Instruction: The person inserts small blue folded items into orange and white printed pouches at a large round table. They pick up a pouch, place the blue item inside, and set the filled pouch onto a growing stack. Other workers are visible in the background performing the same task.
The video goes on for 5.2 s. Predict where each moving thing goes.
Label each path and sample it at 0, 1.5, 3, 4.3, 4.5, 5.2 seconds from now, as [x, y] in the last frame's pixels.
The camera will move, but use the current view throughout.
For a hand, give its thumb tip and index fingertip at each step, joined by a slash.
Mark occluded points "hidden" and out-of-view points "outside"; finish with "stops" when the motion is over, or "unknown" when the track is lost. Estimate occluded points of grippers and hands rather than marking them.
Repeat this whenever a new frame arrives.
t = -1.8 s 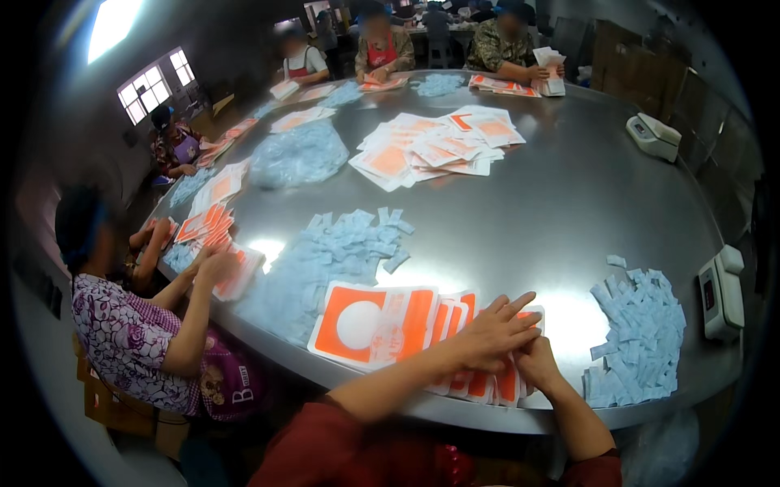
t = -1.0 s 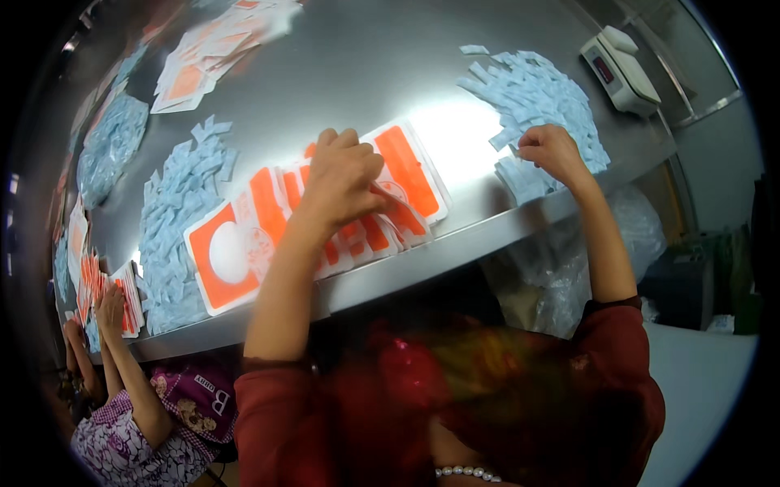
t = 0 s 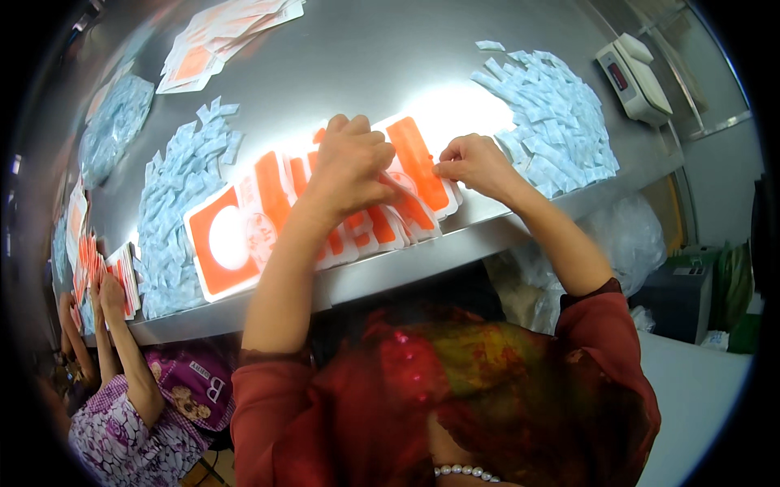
stack of orange and white pouches: [319, 212] [300, 211] [323, 211] [323, 205] [321, 206] [311, 208]
small blue packet: hidden hidden [511, 170] [437, 129] hidden hidden
left hand: [384, 193]/[374, 172] [396, 187]/[394, 168] [387, 193]/[373, 176] [386, 196]/[372, 178] [384, 197]/[366, 180] [368, 199]/[357, 178]
right hand: [442, 168]/[450, 167] [412, 168]/[428, 181] [512, 173]/[522, 171] [433, 137]/[434, 150] [427, 155]/[431, 166] [412, 187]/[423, 196]

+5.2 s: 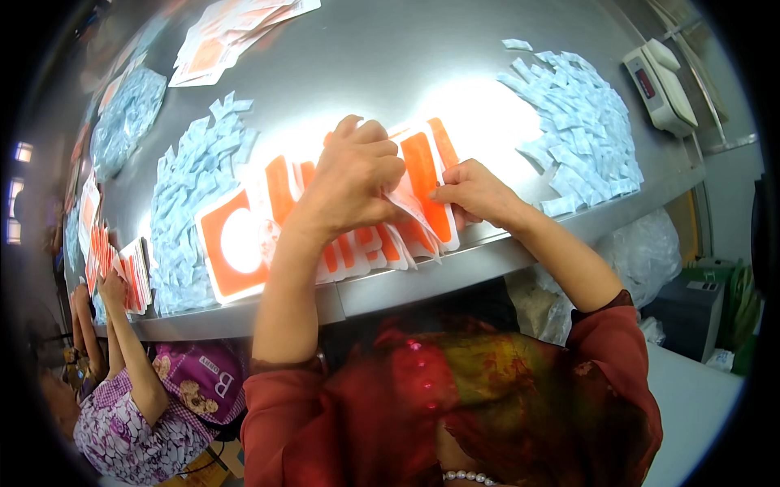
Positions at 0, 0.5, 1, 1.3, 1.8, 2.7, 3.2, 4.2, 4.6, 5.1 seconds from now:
stack of orange and white pouches: [327, 217] [325, 212] [336, 214] [337, 213] [337, 212] [328, 217] [319, 216] [320, 211] [320, 206] [309, 213]
small blue packet: hidden hidden hidden hidden hidden [503, 139] [427, 152] hidden hidden hidden
left hand: [387, 209]/[375, 189] [396, 199]/[400, 163] [390, 203]/[391, 183] [394, 203]/[400, 177] [383, 200]/[396, 183] [381, 191]/[381, 188] [388, 194]/[390, 185] [418, 181]/[416, 178] [409, 182]/[413, 175] [407, 187]/[411, 174]
right hand: [433, 196]/[445, 206] [413, 177]/[436, 187] [412, 185]/[432, 195] [432, 181]/[437, 183] [425, 174]/[429, 179] [513, 141]/[514, 144] [440, 143]/[444, 143] [449, 153]/[458, 122] [456, 158]/[457, 141] [429, 151]/[436, 145]

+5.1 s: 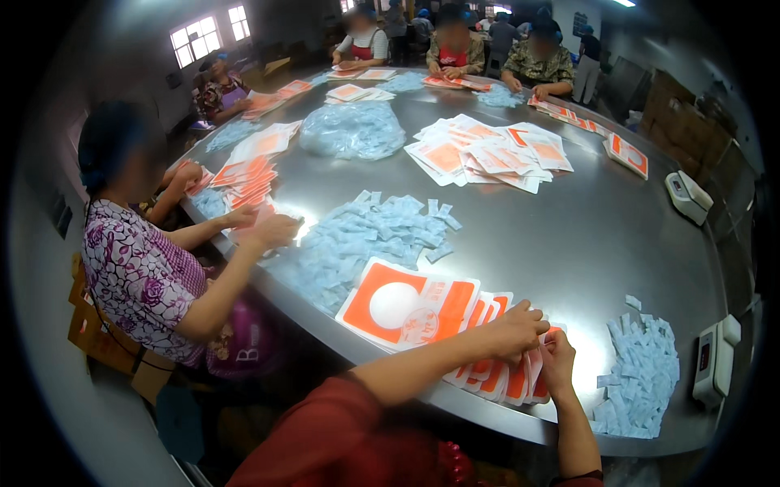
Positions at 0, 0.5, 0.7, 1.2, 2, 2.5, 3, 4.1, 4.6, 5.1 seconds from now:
stack of orange and white pouches: [445, 326] [449, 330] [449, 330] [448, 333] [468, 337] [454, 332] [460, 329] [473, 336] [482, 340] [485, 340]
right hand: [541, 346]/[546, 344] [534, 359]/[532, 359] [548, 350]/[548, 353] [533, 359]/[548, 345] [547, 353]/[560, 355] [543, 351]/[547, 354] [538, 356]/[544, 364] [536, 357]/[540, 363] [547, 349]/[548, 353] [569, 347]/[568, 352]

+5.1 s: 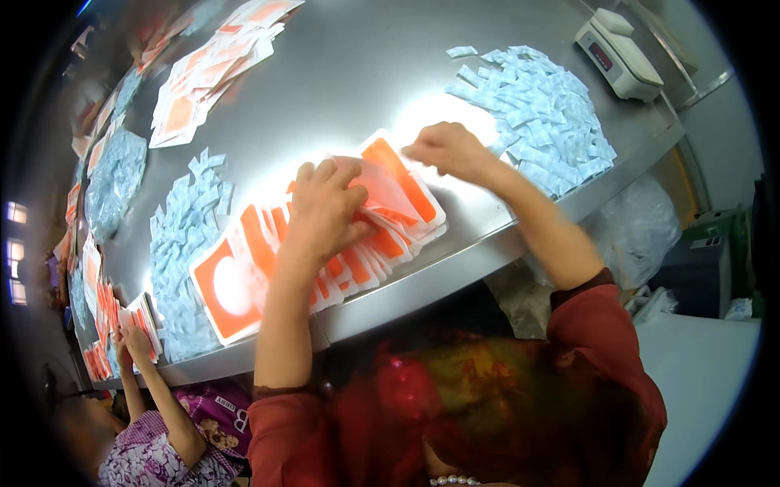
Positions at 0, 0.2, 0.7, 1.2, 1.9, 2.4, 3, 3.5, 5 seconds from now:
stack of orange and white pouches: [314, 241] [309, 250] [308, 247] [308, 244] [291, 252] [294, 245] [299, 249] [293, 250] [314, 250]
small blue packet: hidden [494, 148] [375, 169] hidden hidden hidden hidden hidden hidden
left hand: [363, 226]/[355, 205] [363, 223]/[353, 213] [362, 230]/[354, 212] [355, 234]/[344, 215] [369, 229]/[376, 185] [358, 228]/[370, 185] [364, 232]/[356, 220] [367, 230]/[362, 216] [375, 230]/[371, 203]
right hand: [416, 154]/[423, 157] [507, 146]/[498, 143] [381, 173]/[399, 162] [375, 195]/[385, 168] [381, 197]/[371, 192] [368, 195]/[377, 202] [403, 168]/[412, 149] [407, 182]/[418, 187] [387, 186]/[403, 192]

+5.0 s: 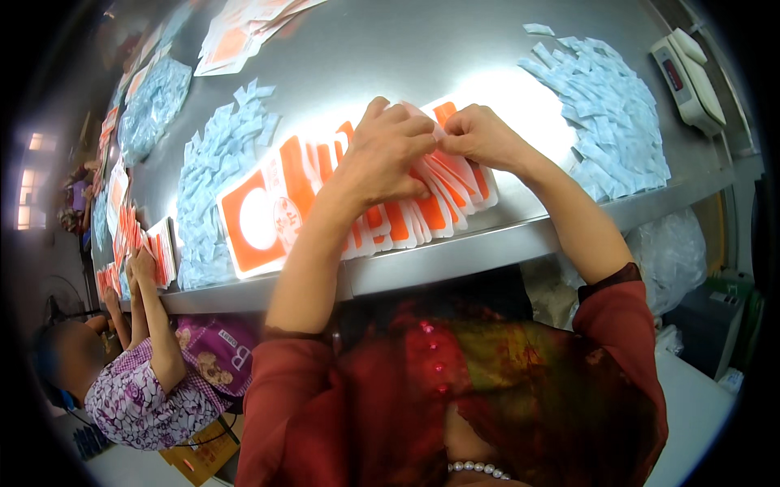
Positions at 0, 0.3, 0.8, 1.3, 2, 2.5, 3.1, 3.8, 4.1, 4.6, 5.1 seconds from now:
stack of orange and white pouches: [353, 195] [355, 193] [356, 197] [346, 196] [344, 197] [342, 198] [346, 192] [338, 184] [314, 197] [312, 235] [326, 208]
small blue packet: hidden hidden hidden hidden [563, 120] [453, 133] hidden hidden hidden hidden hidden
left hand: [421, 186]/[424, 157] [416, 186]/[417, 162] [423, 194]/[413, 162] [419, 194]/[408, 162] [423, 195]/[412, 163] [420, 195]/[413, 162] [325, 99]/[312, 63] [280, 194]/[286, 151] [259, 211]/[243, 180] [262, 263]/[239, 187] [280, 224]/[277, 196]
right hand: [442, 143]/[458, 154] [457, 133]/[469, 134] [488, 98]/[499, 112] [594, 110]/[593, 108] [565, 126]/[573, 123] [452, 131]/[472, 117] [447, 128]/[445, 127] [428, 193]/[418, 159] [397, 201]/[377, 166] [400, 228]/[376, 202] [391, 213]/[371, 201]

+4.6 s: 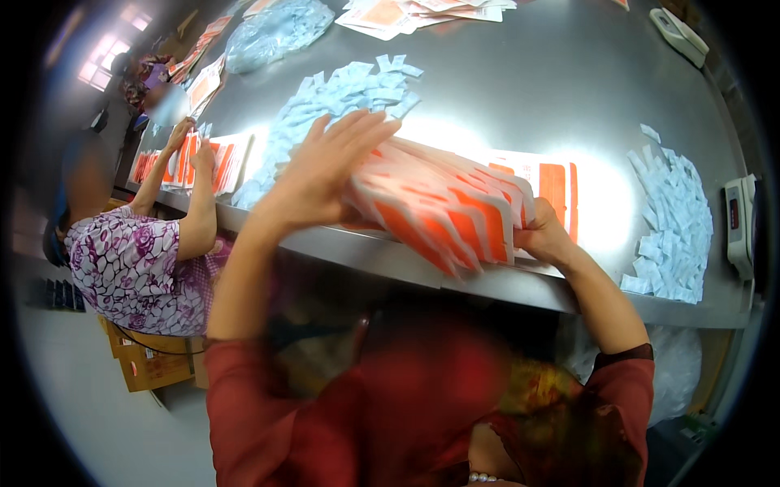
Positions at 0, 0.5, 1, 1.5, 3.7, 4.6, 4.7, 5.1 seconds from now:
stack of orange and white pouches: [427, 205] [441, 191] [487, 139] [533, 88] [537, 74] [542, 91] stops
left hand: [368, 206]/[395, 128] [394, 184]/[401, 159] [429, 82]/[433, 82] [515, 54]/[518, 53] [533, 47]/[540, 41] [527, 134]/[537, 102] [519, 143]/[536, 106] [515, 126]/[541, 99]
right hand: [496, 236]/[485, 206] [492, 221]/[479, 204] [542, 134]/[540, 130] [605, 75]/[589, 70] [623, 97]/[594, 103] [601, 97]/[573, 103] stops

